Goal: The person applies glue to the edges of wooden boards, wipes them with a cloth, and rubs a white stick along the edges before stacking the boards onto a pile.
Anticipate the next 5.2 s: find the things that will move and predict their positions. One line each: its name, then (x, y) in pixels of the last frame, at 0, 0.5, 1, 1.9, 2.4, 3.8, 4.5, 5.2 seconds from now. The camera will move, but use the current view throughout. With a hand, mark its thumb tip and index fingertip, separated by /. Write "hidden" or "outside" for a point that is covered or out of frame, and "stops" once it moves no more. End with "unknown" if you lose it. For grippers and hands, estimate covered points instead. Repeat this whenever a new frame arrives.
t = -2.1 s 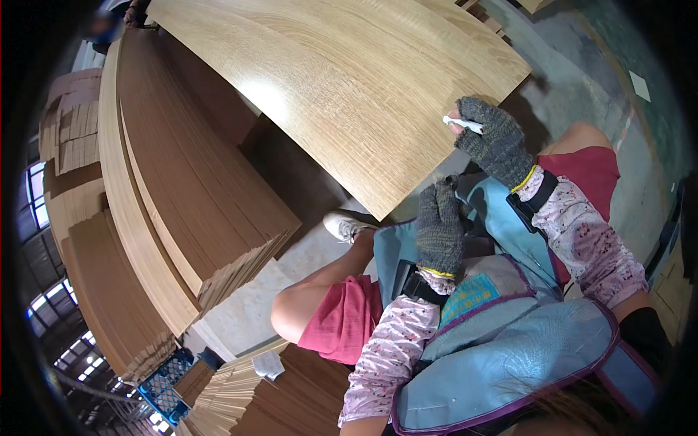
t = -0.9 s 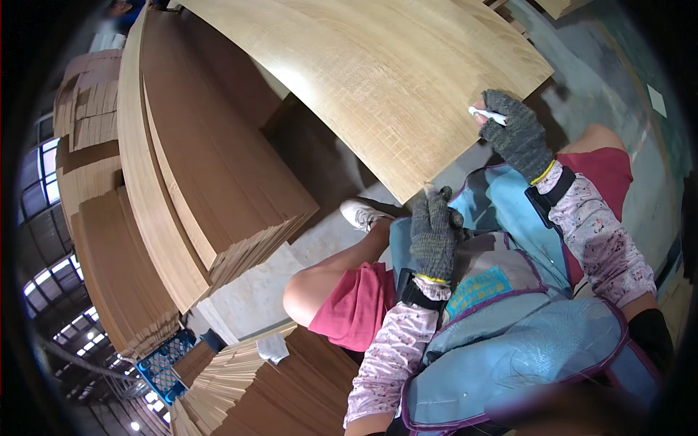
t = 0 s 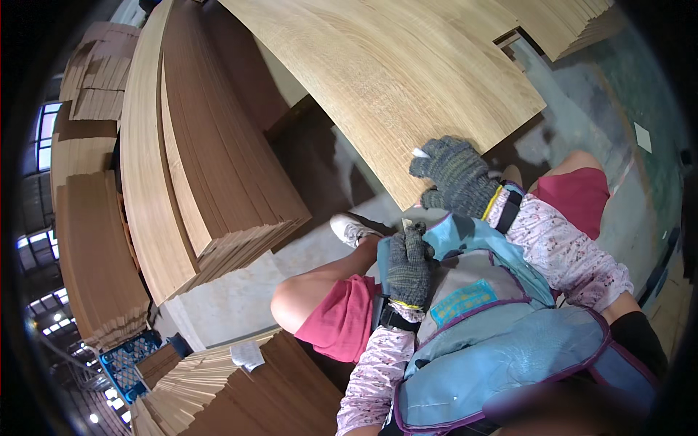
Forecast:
long light oak board: (393, 76) (385, 69) (381, 57) (375, 39) (374, 48) (368, 24) outside outside
small folded white cloth: (420, 154) (452, 121) hidden hidden hidden hidden hidden (438, 240)
small metal scraper blade: (408, 225) (405, 224) (342, 213) (348, 210) (349, 210) hidden hidden hidden
left hand: (432, 251)/(417, 232) (417, 236)/(421, 228) (362, 213)/(367, 205) (369, 209)/(369, 203) (369, 207)/(370, 202) (396, 189)/(379, 182) (421, 206)/(412, 187) (403, 263)/(393, 233)
right hand: (425, 200)/(418, 170) (460, 171)/(449, 131) (475, 172)/(467, 185) (410, 205)/(406, 203) (449, 168)/(447, 178) (455, 179)/(449, 179) (489, 156)/(486, 159) (437, 278)/(429, 258)

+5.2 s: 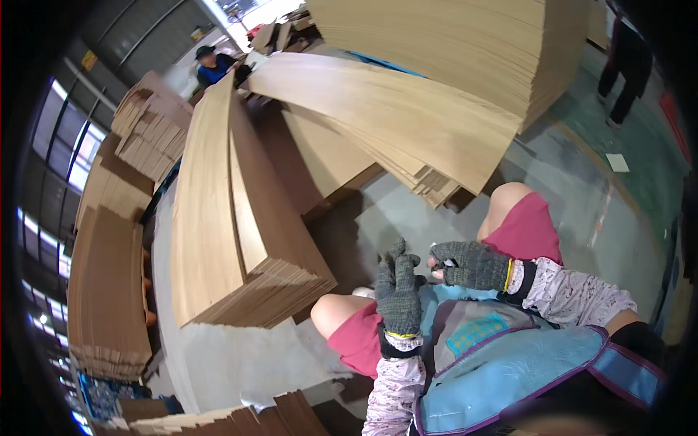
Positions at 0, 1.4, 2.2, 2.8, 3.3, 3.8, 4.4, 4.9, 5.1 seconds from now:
long light oak board: (204, 202) (204, 202) (216, 225) (237, 190) (229, 185) (232, 181) (293, 134) (316, 119) (312, 121)
small folded white cloth: (434, 246) (319, 233) (326, 221) hidden hidden hidden hidden hidden (442, 125)
left hand: (412, 265)/(404, 246) (244, 351)/(245, 348) (183, 328)/(187, 335) (210, 302)/(212, 317) (218, 298)/(220, 310) (230, 285)/(224, 296) (333, 190)/(323, 164) (378, 162)/(379, 143) (379, 165)/(380, 150)
right hand: (438, 273)/(431, 265) (326, 242)/(325, 242) (330, 232)/(329, 233) (331, 215)/(332, 217) (314, 212)/(312, 213) (335, 200)/(328, 198) (415, 144)/(401, 126) (432, 138)/(426, 124) (425, 143)/(429, 137)

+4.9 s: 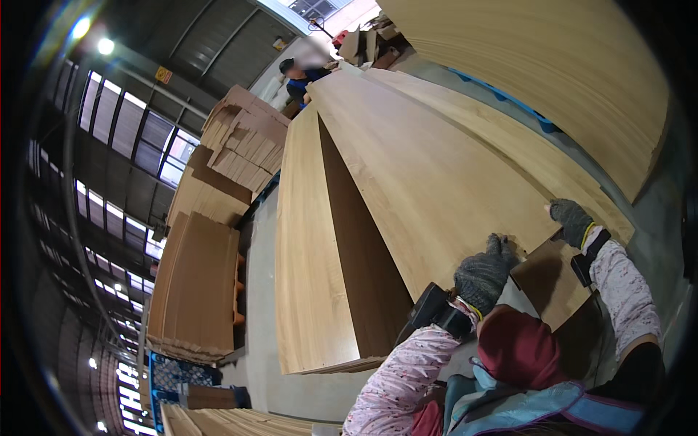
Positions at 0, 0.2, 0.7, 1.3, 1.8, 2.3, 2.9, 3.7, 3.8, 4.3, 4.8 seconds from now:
long light oak board: (425, 180) (423, 182) (440, 185) (461, 163) (503, 150) (489, 188) (489, 188) (489, 188) (489, 188) (490, 176) (494, 172)
small folded white cloth: hidden (562, 206) (511, 235) (557, 188) (604, 176) (651, 165) (573, 239) (625, 236) (633, 255) (613, 267) (616, 268)
small metal scraper blade: hidden hidden hidden hidden hidden hidden (454, 362) (462, 265) (468, 260) (468, 254) (496, 258)
left hand: (492, 265)/(496, 240) (492, 268)/(496, 247) (500, 261)/(500, 245) (417, 312)/(414, 294) (397, 355)/(395, 343) (425, 348)/(423, 334) (443, 354)/(442, 342) (473, 273)/(463, 268) (480, 262)/(467, 263) (487, 252)/(477, 260) (510, 262)/(497, 273)
right hand: (551, 226)/(547, 207) (542, 229)/(547, 218) (488, 259)/(494, 242) (527, 218)/(537, 198) (576, 187)/(579, 190) (624, 193)/(626, 174) (559, 271)/(559, 248) (600, 252)/(608, 226) (606, 261)/(617, 238) (590, 263)/(604, 248) (595, 264)/(607, 248)

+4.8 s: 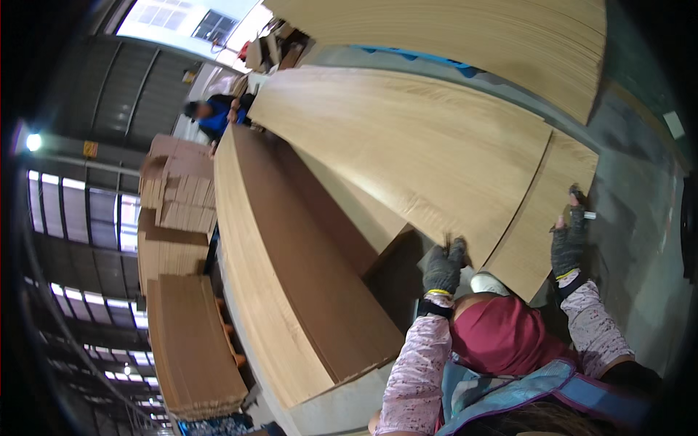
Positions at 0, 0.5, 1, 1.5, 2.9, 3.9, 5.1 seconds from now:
long light oak board: (414, 153) (400, 169) stops
long light oak board: (256, 283) (256, 283) (256, 283) (256, 283) (285, 332) (350, 248) (372, 223)
small folded white cloth: (589, 216) (591, 198) (507, 252) (383, 307) hidden hidden (491, 196)
small metal scraper blade: (447, 241) (388, 358) (335, 434) (284, 421) hidden hidden hidden
left hand: (463, 241)/(454, 254) (390, 345)/(388, 335) (339, 426)/(342, 422) (286, 415)/(289, 413) (325, 396)/(312, 391) (377, 357)/(364, 345) (417, 301)/(392, 291)
right hand: (563, 217)/(573, 195) (565, 198)/(573, 178) (518, 193)/(513, 171) (398, 333)/(380, 328) (391, 308)/(387, 299) (493, 207)/(490, 194) (491, 252)/(472, 216)

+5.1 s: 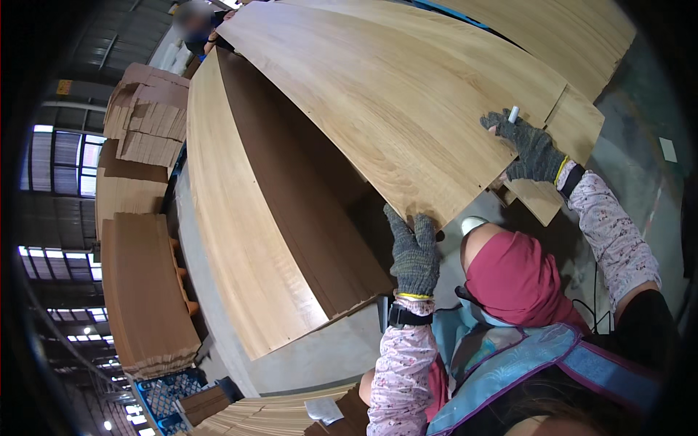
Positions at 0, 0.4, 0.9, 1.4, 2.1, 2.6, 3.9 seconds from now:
long light oak board: (382, 109) (412, 97) (436, 84) (436, 84) (445, 87) (438, 88) (446, 95)
small folded white cloth: (514, 114) (532, 108) (490, 176) (476, 208) (485, 182) (490, 184) (492, 160)
small metal scraper blade: hidden (448, 198) (432, 209) (434, 216) (457, 200) (473, 191) (464, 197)
left hand: (425, 216)/(389, 205) (458, 193)/(433, 181) (451, 209)/(452, 200) (464, 215)/(469, 211) (453, 207)/(454, 206) (470, 205)/(468, 197) (463, 207)/(461, 209)
right hand: (504, 177)/(491, 130) (514, 145)/(509, 119) (520, 183)/(508, 195) (495, 220)/(477, 191) (495, 189)/(490, 176) (500, 189)/(494, 176) (498, 167)/(494, 152)

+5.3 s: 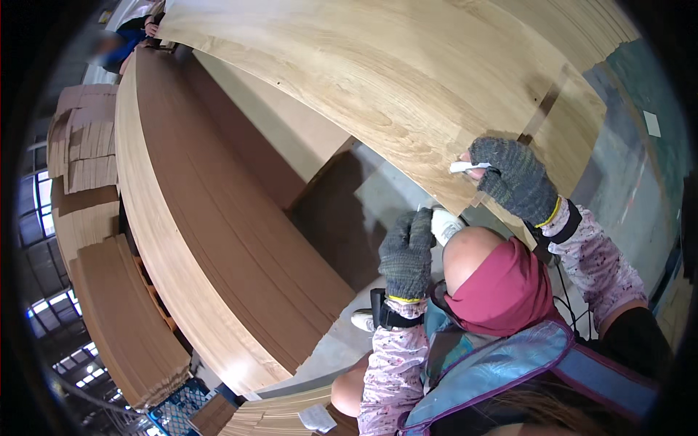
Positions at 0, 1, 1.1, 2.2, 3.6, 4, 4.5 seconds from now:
long light oak board: (409, 78) (411, 79) (407, 78) (408, 78) (395, 64) (354, 39) (356, 29)
small folded white cloth: (468, 167) (469, 169) (466, 168) (468, 167) (471, 165) (511, 33) (509, 37)
small metal scraper blade: (426, 204) hidden hidden (435, 203) (382, 184) (393, 186) (397, 181)
left hand: (424, 217)/(423, 211) (427, 241)/(434, 219) (428, 242)/(433, 220) (432, 224)/(425, 208) (387, 198)/(382, 198) (417, 183)/(406, 180) (417, 183)/(396, 181)
right hand: (476, 176)/(473, 159) (473, 173)/(471, 154) (473, 174)/(470, 155) (476, 174)/(474, 157) (478, 173)/(473, 152) (514, 46)/(513, 27) (508, 45)/(511, 29)

